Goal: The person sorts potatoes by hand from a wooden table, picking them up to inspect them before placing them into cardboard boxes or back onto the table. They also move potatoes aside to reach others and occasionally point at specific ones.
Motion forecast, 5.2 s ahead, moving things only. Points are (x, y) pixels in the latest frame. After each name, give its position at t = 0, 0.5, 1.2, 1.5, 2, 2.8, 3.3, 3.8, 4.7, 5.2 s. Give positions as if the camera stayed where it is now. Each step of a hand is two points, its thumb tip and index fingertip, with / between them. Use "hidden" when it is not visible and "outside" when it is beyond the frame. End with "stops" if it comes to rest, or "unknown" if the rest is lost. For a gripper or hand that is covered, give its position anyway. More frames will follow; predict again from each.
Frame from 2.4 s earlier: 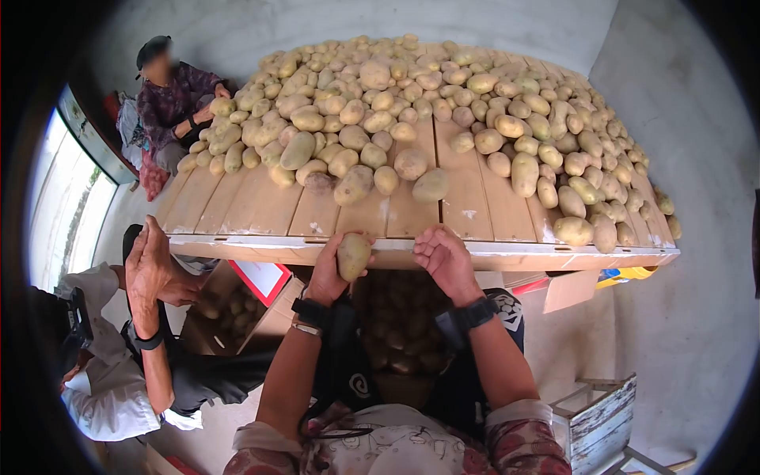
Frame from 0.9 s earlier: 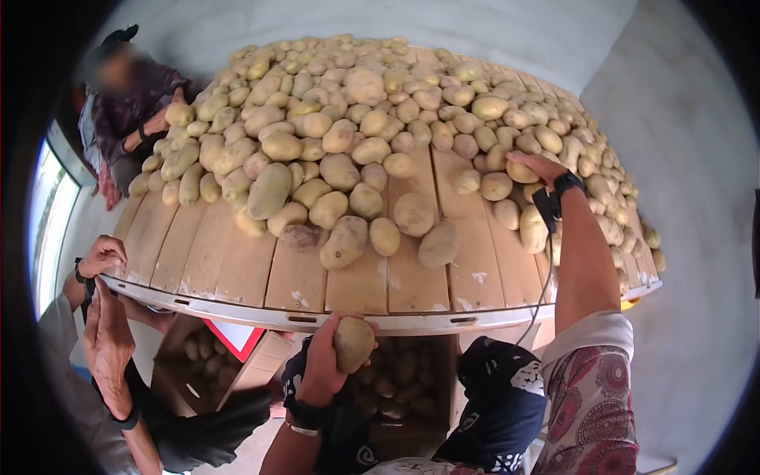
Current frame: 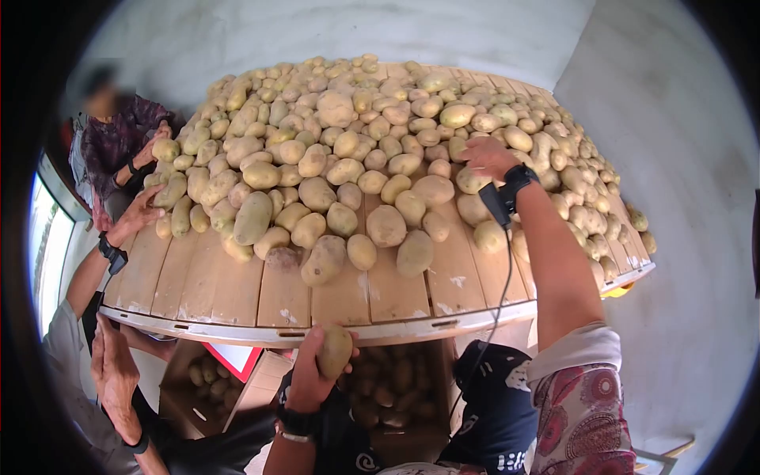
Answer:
yellow oval potato: (334, 353) (339, 335) (336, 351) (342, 346) (358, 348) (329, 341) (330, 344) (329, 342) (333, 341) (334, 337)
tan oval potato: hidden hidden hidden (426, 207) (453, 319) (442, 322) (466, 326) (455, 324) (450, 322) (441, 332)
left hand: (318, 330)/(337, 327) (339, 332)/(347, 320) (332, 346)/(343, 327) (338, 355)/(342, 321) (348, 352)/(355, 318) (308, 324)/(340, 332) (328, 340)/(333, 327) (315, 332)/(343, 324) (318, 326)/(340, 335) (320, 323)/(345, 324)
right hand: (470, 169)/(460, 154) (414, 146)/(426, 129) (414, 204)/(412, 180) (421, 226)/(428, 190) (456, 307)/(441, 283) (459, 300)/(437, 295) (483, 305)/(466, 296) (468, 308)/(441, 308) (467, 301)/(437, 308) (457, 310)/(435, 305)

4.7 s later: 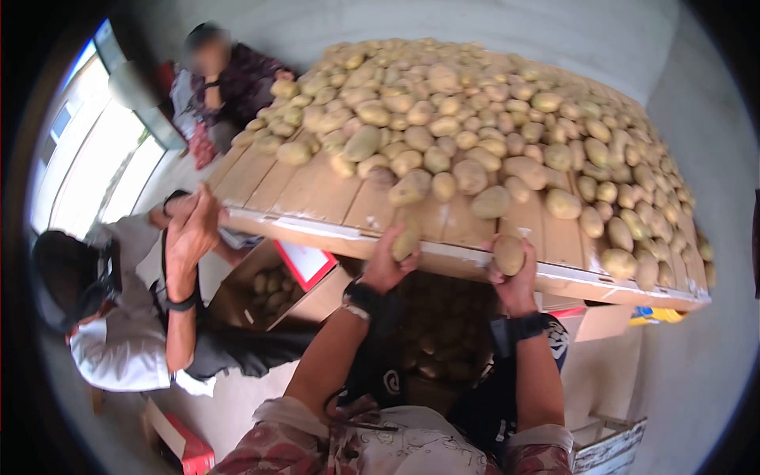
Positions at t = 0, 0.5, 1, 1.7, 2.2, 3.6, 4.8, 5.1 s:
tan oval potato: (508, 254) (498, 257) (509, 266) (499, 250) (502, 254) (524, 261) (519, 261) (515, 261)
left hand: (398, 222)/(414, 236) (400, 220)/(420, 229) (404, 221)/(416, 234) (407, 224)/(422, 231) (414, 227)/(424, 233) stops
right hand: (526, 238)/(500, 238) (515, 238)/(498, 232) (519, 239)/(508, 242) (523, 239)/(502, 231) (536, 237)/(509, 233) (541, 242)/(521, 238) stops

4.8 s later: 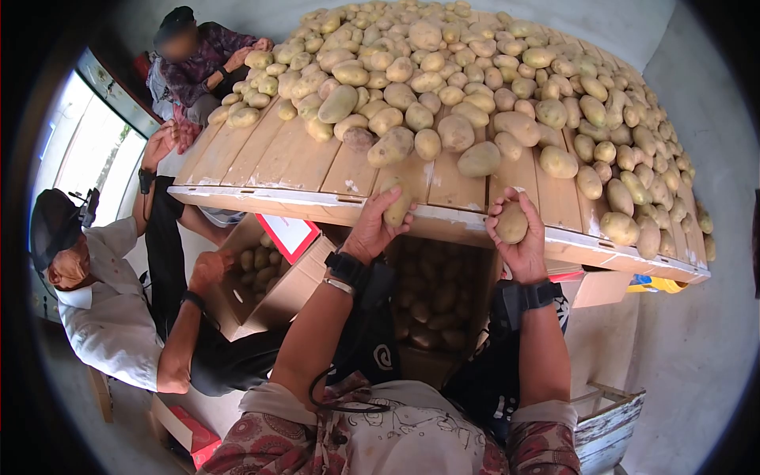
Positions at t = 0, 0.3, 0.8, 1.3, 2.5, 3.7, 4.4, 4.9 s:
tan oval potato: (512, 222) (509, 222) (506, 216) (514, 217) (511, 223) (520, 215) (444, 264) hidden
left hand: (393, 186)/(407, 192) (394, 187)/(406, 193) (397, 190)/(408, 190) (392, 188)/(410, 190) (364, 185)/(397, 184) unknown
right hand: (526, 193)/(510, 191) (521, 194)/(511, 196) (522, 187)/(503, 192) (522, 191)/(513, 196) (524, 190)/(506, 200) (537, 188)/(524, 192) (543, 186)/(522, 190) (537, 190)/(525, 188)

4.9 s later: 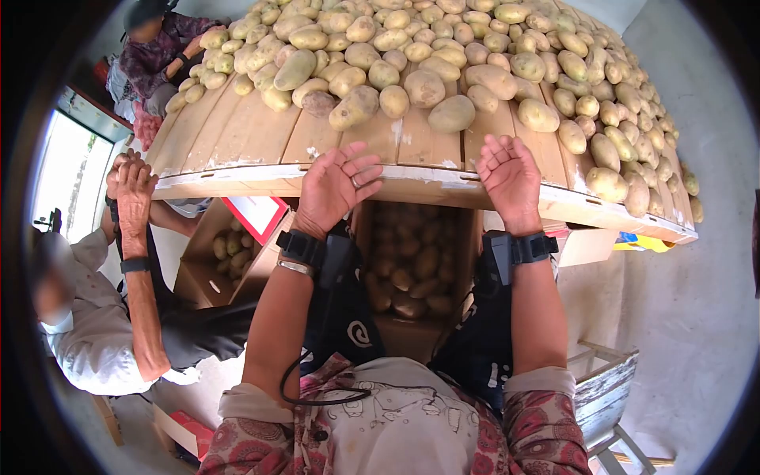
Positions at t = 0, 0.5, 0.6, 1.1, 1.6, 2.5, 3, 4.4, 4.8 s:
large greenish potato: (451, 114) (451, 114) (451, 114) (443, 120) (393, 145) (407, 145) stops
small tan potato: (482, 97) (482, 97) (482, 97) hidden hidden (474, 159) (493, 172) (472, 158) (498, 163)
left hand: (329, 148)/(363, 145) (314, 148)/(350, 142) (314, 150)/(349, 144) (301, 151)/(337, 139) (317, 163)/(354, 151) (315, 155)/(348, 144) (326, 154)/(357, 147) unknown
right hand: (519, 142)/(505, 140) (486, 103)/(495, 93) (477, 90)/(489, 85) (442, 99)/(461, 90) (401, 117)/(428, 106) (498, 162)/(481, 130) (515, 144)/(500, 145) (499, 156)/(484, 135) (522, 141)/(497, 137)

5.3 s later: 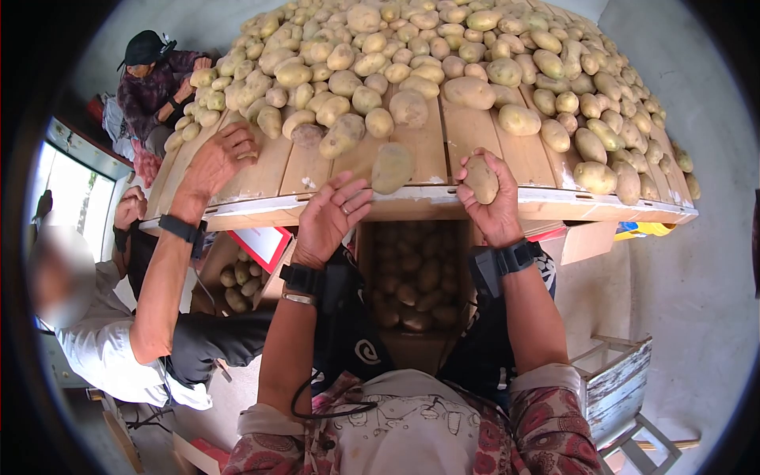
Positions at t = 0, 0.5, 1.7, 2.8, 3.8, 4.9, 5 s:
large greenish potato: (391, 167) (398, 165) (355, 216) (351, 215) (355, 217) hidden hidden
small tan potato: (481, 179) (494, 169) (487, 179) (477, 183) (474, 184) (488, 177) (485, 177)
left hand: (325, 186)/(349, 173) (395, 179)/(382, 152) (332, 204)/(367, 198) (331, 196)/(363, 206) (334, 196)/(366, 200) (347, 203)/(365, 202) (347, 204)/(365, 202)
right hand: (491, 153)/(479, 152) (514, 146)/(497, 145) (499, 154)/(473, 156) (489, 157)/(468, 161) (485, 158)/(468, 161) (496, 150)/(481, 154) (494, 149)/(479, 154)

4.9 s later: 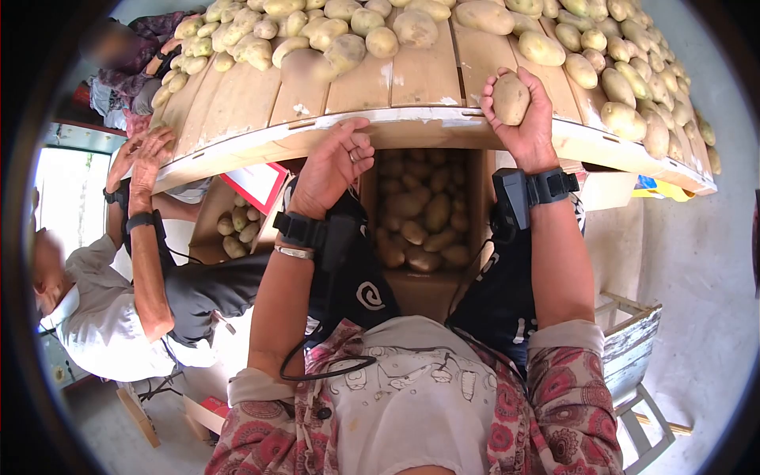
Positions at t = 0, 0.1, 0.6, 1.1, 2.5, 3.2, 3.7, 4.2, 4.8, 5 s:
small tan potato: (511, 99) (507, 99) (512, 105) (488, 123) hidden hidden hidden hidden hidden hidden
left hand: (344, 125)/(365, 123) (343, 126)/(365, 124) (353, 130)/(364, 123) (351, 130)/(366, 125) (349, 129)/(366, 124) (345, 126)/(365, 124) (351, 127)/(364, 121) (361, 139)/(367, 129) (344, 141)/(356, 117) (349, 140)/(358, 113)
right hand: (521, 69)/(503, 73) (519, 68)/(501, 72) (525, 69)/(506, 77) (502, 83)/(487, 94) (491, 84)/(472, 83) (462, 34)/(461, 12) (421, 41)/(426, 10) (370, 52)/(394, 26) (378, 93)/(395, 64) (366, 119)/(386, 86)

